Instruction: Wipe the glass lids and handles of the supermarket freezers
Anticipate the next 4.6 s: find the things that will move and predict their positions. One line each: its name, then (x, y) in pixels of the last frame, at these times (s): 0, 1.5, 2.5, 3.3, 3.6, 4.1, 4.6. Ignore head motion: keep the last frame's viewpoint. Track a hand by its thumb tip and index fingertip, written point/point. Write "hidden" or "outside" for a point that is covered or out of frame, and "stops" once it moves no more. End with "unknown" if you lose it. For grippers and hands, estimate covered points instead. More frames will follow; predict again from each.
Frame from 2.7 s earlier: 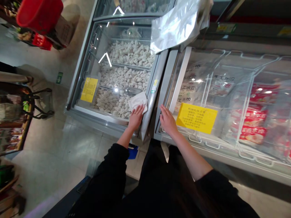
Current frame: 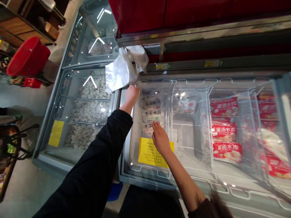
white paper wipe: (136, 87) (153, 169) (190, 132) (196, 126) (193, 157) (197, 135) (208, 163)
left hand: (137, 85)/(133, 89) (137, 168)/(149, 160) (168, 143)/(170, 133) (179, 127)/(183, 117) stops
right hand: (155, 133)/(151, 124) (146, 168)/(147, 157) (183, 135)/(185, 125) (186, 130)/(189, 119) (184, 159)/(186, 148) (187, 139)/(193, 128) (201, 168)/(200, 156)

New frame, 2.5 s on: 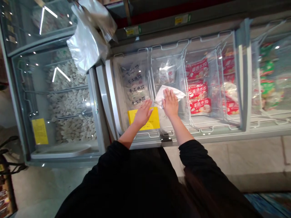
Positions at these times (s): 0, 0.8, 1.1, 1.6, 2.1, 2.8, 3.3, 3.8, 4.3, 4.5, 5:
white paper wipe: (169, 95) (173, 88) (174, 115) (175, 96) (185, 116) (204, 103) (208, 90) (195, 88) (230, 70) (230, 70) (186, 69)
left hand: (152, 108)/(153, 100) (160, 93)/(162, 84) (160, 93)/(162, 83) (160, 93)/(162, 83) (161, 93)/(162, 83) (171, 103)/(167, 94) (170, 103)/(167, 94) (174, 105)/(176, 95) (173, 104)/(180, 93) (173, 104)/(180, 93) (173, 104)/(177, 95)
right hand: (164, 99)/(164, 90) (166, 94)/(167, 84) (168, 118)/(169, 110) (167, 102)/(170, 91) (180, 121)/(179, 112) (198, 108)/(199, 98) (200, 96)/(200, 85) (190, 94)/(189, 83) (221, 73)/(224, 64) (221, 72)/(226, 63) (182, 73)/(180, 63)

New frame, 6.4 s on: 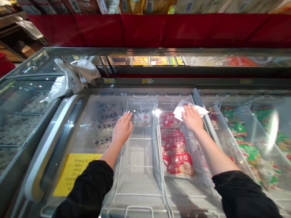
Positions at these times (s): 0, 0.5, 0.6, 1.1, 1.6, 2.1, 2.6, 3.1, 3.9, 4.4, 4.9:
white paper wipe: (189, 111) (148, 114) (142, 117) (130, 194) (128, 202) (196, 210) (227, 210) (253, 195) (237, 157) (226, 130) (241, 154)
left hand: (129, 123)/(132, 114) (127, 123)/(130, 114) (124, 123)/(129, 113) (127, 125)/(134, 118) (130, 168)/(137, 156) (156, 193)/(154, 174) (202, 196)/(205, 178) (237, 194)/(239, 179) (235, 191)/(245, 176) (222, 144)/(224, 133) (215, 124)/(211, 115)
right hand: (181, 112)/(183, 105) (144, 116)/(144, 108) (135, 121)/(134, 112) (126, 203)/(118, 187) (121, 217)/(115, 197) outside/(184, 196) outside/(216, 195) (245, 199)/(241, 179) (230, 164)/(227, 149) (221, 137)/(219, 124) (238, 160)/(234, 143)

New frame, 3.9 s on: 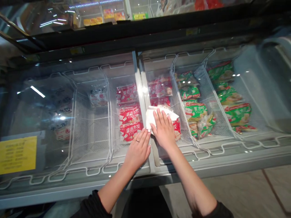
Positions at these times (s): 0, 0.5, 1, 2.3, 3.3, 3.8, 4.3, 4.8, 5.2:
white paper wipe: (160, 117) (157, 93) (165, 113) (157, 75) (189, 92) (174, 85) (195, 115) (173, 81) (182, 100)
left hand: (148, 144)/(150, 130) (142, 107)/(145, 96) (143, 89)/(142, 80) (142, 87)/(141, 78) (169, 113)/(165, 102) stops
right hand: (153, 123)/(154, 111) (153, 101)/(153, 89) (164, 119)/(160, 104) (152, 79)/(153, 71) (184, 99)/(182, 89) (170, 90)/(167, 81) (190, 119)/(189, 107) (169, 84)/(170, 75) (178, 104)/(176, 94)

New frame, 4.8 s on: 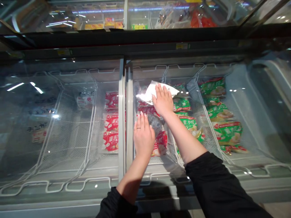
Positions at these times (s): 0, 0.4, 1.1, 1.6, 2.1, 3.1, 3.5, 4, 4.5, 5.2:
white paper wipe: (159, 93) (165, 114) (200, 161) (178, 169) (198, 159) (203, 165) (210, 159) (271, 160) (234, 165) (248, 121)
left hand: (148, 127)/(146, 114) (149, 127)/(147, 113) (150, 127)/(146, 114) (149, 126)/(147, 113) (150, 127)/(147, 113) (181, 155)/(188, 141) (218, 170)/(221, 154) (286, 178)/(289, 167) (237, 177)/(246, 165) (256, 131)/(257, 121)
right hand: (154, 96)/(157, 86) (161, 118)/(160, 106) (191, 165)/(194, 148) (174, 177)/(168, 160) (189, 165)/(193, 148) (213, 170)/(213, 153) (273, 165)/(279, 151) outside/(289, 147) outside/(290, 147) outside

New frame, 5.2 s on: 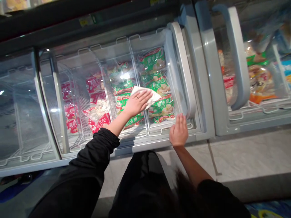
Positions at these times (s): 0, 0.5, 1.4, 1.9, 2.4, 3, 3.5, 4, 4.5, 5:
white paper wipe: (145, 97) (150, 105) (151, 93) (159, 65) (145, 63) (165, 84) (170, 111) (182, 124) (159, 126) (173, 117)
left hand: (149, 105)/(153, 95) (151, 112)/(157, 104) (155, 98)/(157, 87) (166, 69)/(165, 57) (153, 65)/(148, 55) (173, 88)/(175, 77) (176, 119)/(181, 109) (186, 131)/(196, 127) (161, 132)/(167, 125) (171, 117)/(170, 111)
right hand: (174, 125)/(179, 113) (173, 125)/(179, 113) (182, 71)/(184, 51) (182, 67)/(183, 50) (183, 66)/(183, 50) (183, 66)/(182, 49) (184, 78)/(183, 63) (190, 99)/(183, 88) (191, 116)/(188, 104) (197, 118)/(193, 106)

